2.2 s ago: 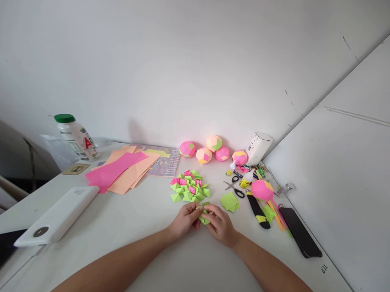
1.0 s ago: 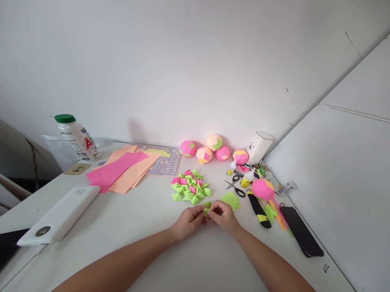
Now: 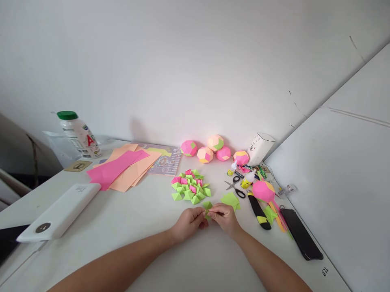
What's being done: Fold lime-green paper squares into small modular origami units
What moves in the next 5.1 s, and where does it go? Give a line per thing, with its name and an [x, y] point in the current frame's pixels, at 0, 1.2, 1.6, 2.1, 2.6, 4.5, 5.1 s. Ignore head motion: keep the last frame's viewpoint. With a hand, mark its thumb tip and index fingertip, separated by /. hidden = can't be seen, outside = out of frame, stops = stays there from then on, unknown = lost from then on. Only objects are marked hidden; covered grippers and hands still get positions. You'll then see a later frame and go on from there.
lime-green folded origami unit: [207, 214] [209, 212] [209, 212] [209, 212] [207, 209] [208, 209] [208, 204]
left hand: [207, 212]/[209, 221] [206, 210]/[205, 218] [208, 214]/[204, 222] [209, 214]/[205, 224] [207, 212]/[206, 220] [208, 215]/[211, 205] [206, 212]/[205, 203]

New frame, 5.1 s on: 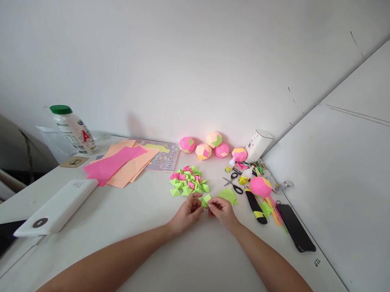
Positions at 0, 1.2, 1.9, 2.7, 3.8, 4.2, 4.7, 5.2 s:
lime-green folded origami unit: [206, 200] [206, 206] [206, 205] [207, 202] [209, 205] [208, 206] stops
left hand: [205, 207]/[204, 198] [206, 208]/[205, 213] [205, 207]/[205, 207] [206, 209]/[206, 203] [205, 213]/[201, 215] [206, 213]/[203, 220] [206, 212]/[199, 219] [204, 213]/[199, 219]
right hand: [210, 205]/[209, 205] [208, 209]/[208, 210] [209, 206]/[211, 206] [208, 207]/[210, 213] [209, 211]/[209, 211] [208, 213]/[209, 213] [210, 213]/[209, 213] [211, 210]/[207, 208]

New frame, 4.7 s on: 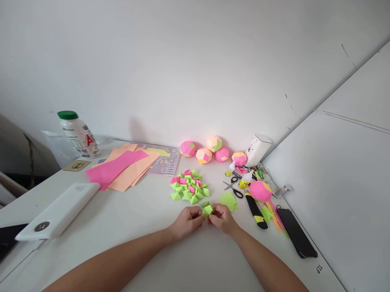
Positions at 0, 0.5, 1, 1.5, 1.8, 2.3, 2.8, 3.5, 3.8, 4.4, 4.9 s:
left hand: [206, 217]/[198, 223] [204, 217]/[199, 224] [208, 215]/[205, 216] [206, 208]/[202, 211] [206, 207]/[206, 212] [208, 210]/[210, 207] [205, 211]/[209, 206] [206, 213]/[209, 205] [206, 218]/[211, 208] [205, 213]/[208, 207] [203, 214]/[208, 206]
right hand: [210, 218]/[209, 218] [211, 214]/[207, 213] [209, 211]/[209, 220] [205, 218]/[209, 223] [207, 216]/[208, 213] [208, 215]/[205, 216] [206, 215]/[205, 218] [208, 216]/[210, 203] [208, 221]/[206, 205] [209, 217]/[208, 204] [210, 213]/[207, 210]

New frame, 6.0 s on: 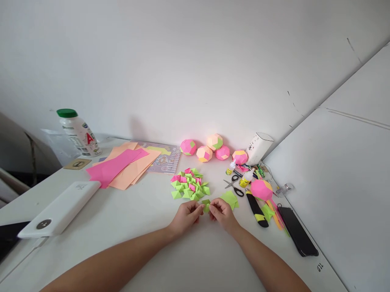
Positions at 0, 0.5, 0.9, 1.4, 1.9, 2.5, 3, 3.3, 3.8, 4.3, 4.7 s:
lime-green folded origami unit: [207, 208] [213, 208] [202, 208] [188, 202] stops
lime-green paper square: [230, 199] [230, 199] [230, 199] [230, 199] [230, 199] [226, 195] [205, 202] [210, 190] [220, 186] [219, 189] [220, 191]
left hand: [204, 203]/[201, 214] [213, 266]/[226, 238] [213, 270]/[225, 236] [213, 273]/[227, 238] [213, 271]/[224, 239] [214, 264]/[224, 244] [206, 205]/[212, 209] [205, 204]/[204, 213] [207, 207]/[210, 211] [211, 210]/[209, 214] [210, 211]/[207, 217]
right hand: [210, 206]/[211, 209] [212, 204]/[211, 206] [207, 208]/[206, 210] [194, 200]/[191, 204] [219, 204]/[216, 199] [228, 202]/[223, 200] [207, 217]/[202, 217] [207, 217]/[204, 217] [210, 209]/[209, 218] [210, 209]/[212, 217] [210, 210]/[216, 218]

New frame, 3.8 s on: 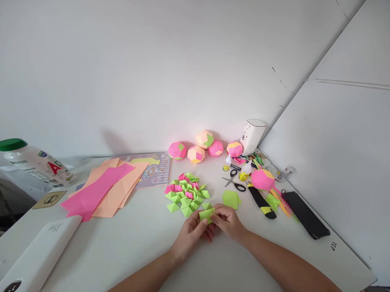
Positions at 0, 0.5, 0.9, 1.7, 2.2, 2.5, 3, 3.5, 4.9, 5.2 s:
right hand: [211, 216]/[213, 225] [211, 216]/[215, 223] [212, 217]/[219, 223] [211, 216]/[214, 218] [212, 216]/[215, 219] [212, 215]/[215, 218] [211, 216]/[213, 218] stops

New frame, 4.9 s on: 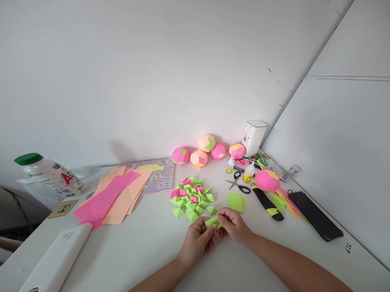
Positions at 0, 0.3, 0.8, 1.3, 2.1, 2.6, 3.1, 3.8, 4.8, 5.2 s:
left hand: [217, 223]/[215, 226] [219, 224]/[217, 225] [219, 225]/[215, 233] [218, 225]/[217, 232] [219, 227]/[216, 234] [215, 226]/[213, 229] [217, 226]/[214, 230] [209, 219]/[207, 227] [215, 222]/[210, 227] [210, 219]/[210, 223]
right hand: [217, 216]/[217, 222] [218, 215]/[217, 221] [218, 216]/[217, 221] [219, 216]/[218, 221] [218, 232]/[215, 212] [220, 225]/[218, 209] [214, 226]/[212, 228] [218, 217]/[220, 222] [218, 219]/[221, 217] [216, 220]/[220, 218]

